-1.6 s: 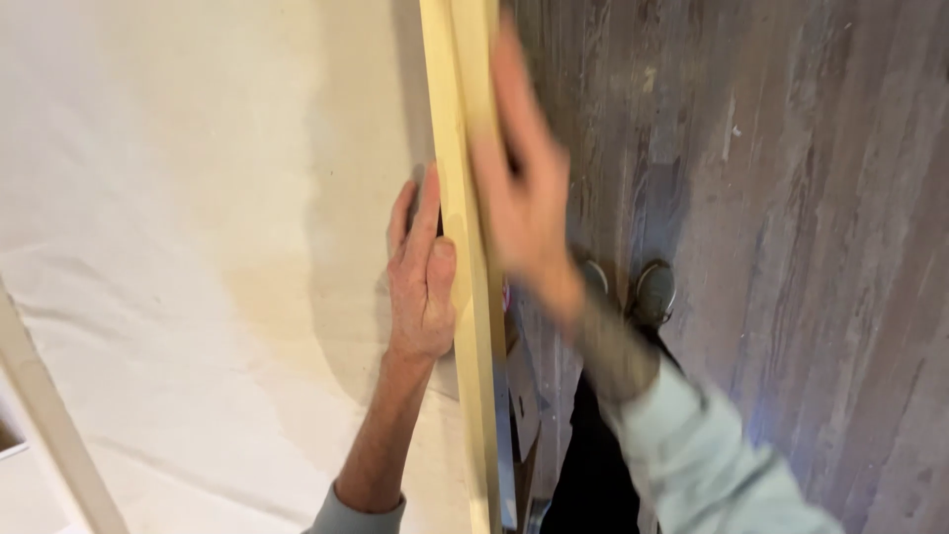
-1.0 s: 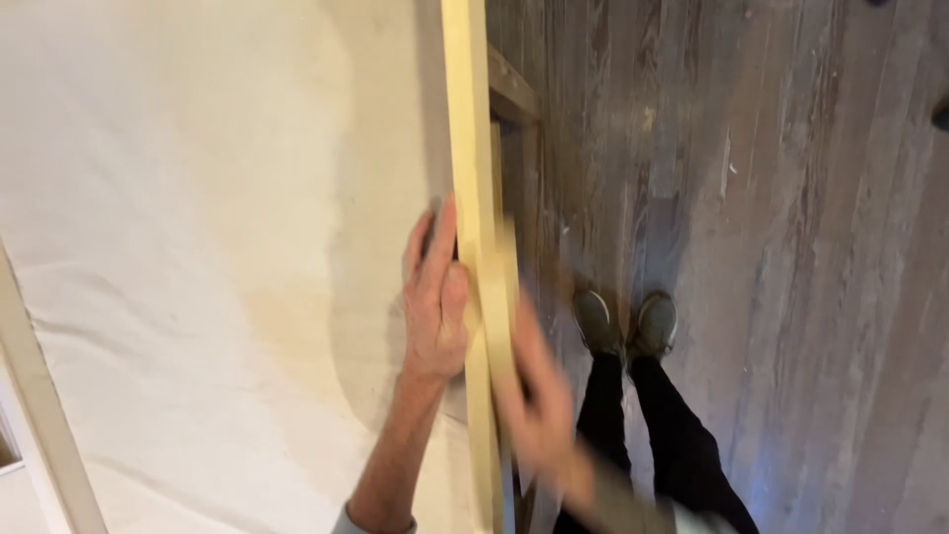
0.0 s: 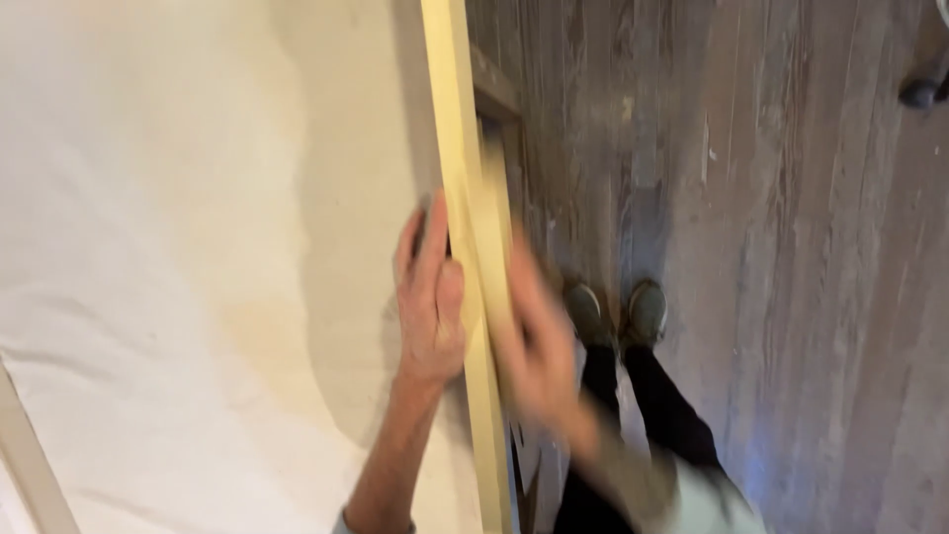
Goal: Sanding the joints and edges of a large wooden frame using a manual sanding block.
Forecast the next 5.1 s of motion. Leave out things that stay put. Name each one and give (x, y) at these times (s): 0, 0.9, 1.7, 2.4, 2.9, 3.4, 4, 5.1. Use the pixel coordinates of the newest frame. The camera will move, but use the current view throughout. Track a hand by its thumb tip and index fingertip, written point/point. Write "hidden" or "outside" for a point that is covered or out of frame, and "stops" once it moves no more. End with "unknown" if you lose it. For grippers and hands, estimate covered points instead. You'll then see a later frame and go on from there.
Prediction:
wooden sanding block: (495, 267) (489, 121) (504, 480) (481, 171) (481, 216) (483, 275) (476, 217) (482, 263)
left hand: (454, 267)/(446, 205) (449, 264)/(440, 200) (443, 261)/(434, 197) (443, 250)/(436, 182) (439, 246)/(431, 182) (435, 240)/(428, 175) (432, 236)/(426, 171) (426, 200)/(432, 160)
right hand: (499, 302)/(509, 239) (486, 151)/(504, 90) (501, 452)/(502, 400) (485, 203)/(499, 143) (485, 252)/(496, 197) (485, 302)/(497, 250) (478, 237)/(496, 182) (485, 311)/(499, 256)

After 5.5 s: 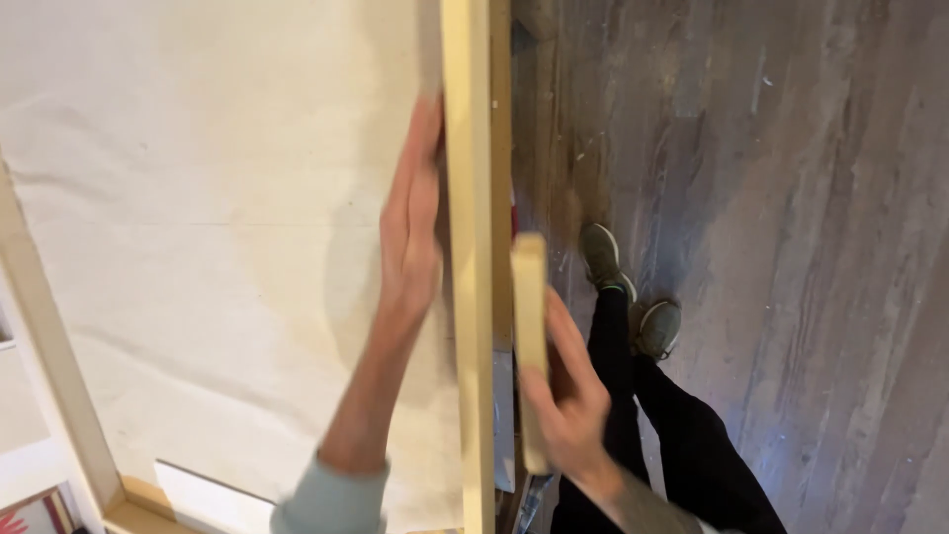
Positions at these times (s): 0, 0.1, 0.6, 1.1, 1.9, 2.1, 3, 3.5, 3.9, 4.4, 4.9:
wooden sanding block: (531, 352) (509, 322) (511, 120) (506, 122) (495, 395) (501, 195) (488, 414) (492, 437) (493, 428) (485, 417) (488, 409)
left hand: (429, 168)/(431, 104) (441, 244)/(437, 174) (463, 272)/(460, 209) (458, 281)/(455, 218) (453, 279)/(449, 220) (452, 269)/(451, 209) (453, 264)/(449, 198) stops
right hand: (525, 367)/(541, 308) (505, 349)/(523, 289) (502, 114)/(511, 59) (497, 126)/(519, 58) (500, 379)/(504, 324) (500, 228)/(517, 168) (496, 396)/(497, 340) (496, 413)/(497, 366) (497, 406)/(503, 358) (494, 415)/(503, 367) (493, 382)/(503, 324)

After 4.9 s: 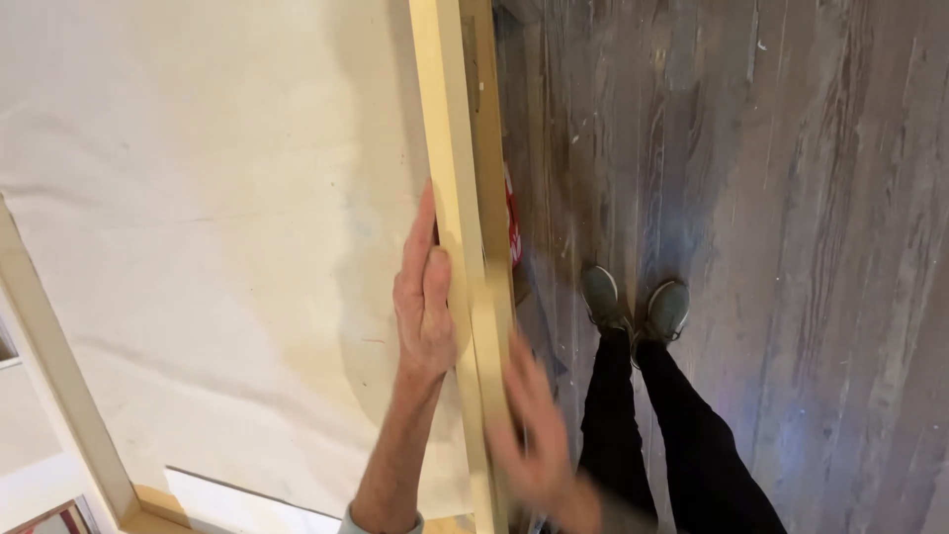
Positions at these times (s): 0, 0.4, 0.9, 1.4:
wooden sanding block: (492, 386) (479, 185) (477, 133) (478, 131)
right hand: (496, 358)/(500, 297) (482, 231)/(502, 152) (479, 159)/(496, 92) (479, 161)/(496, 97)

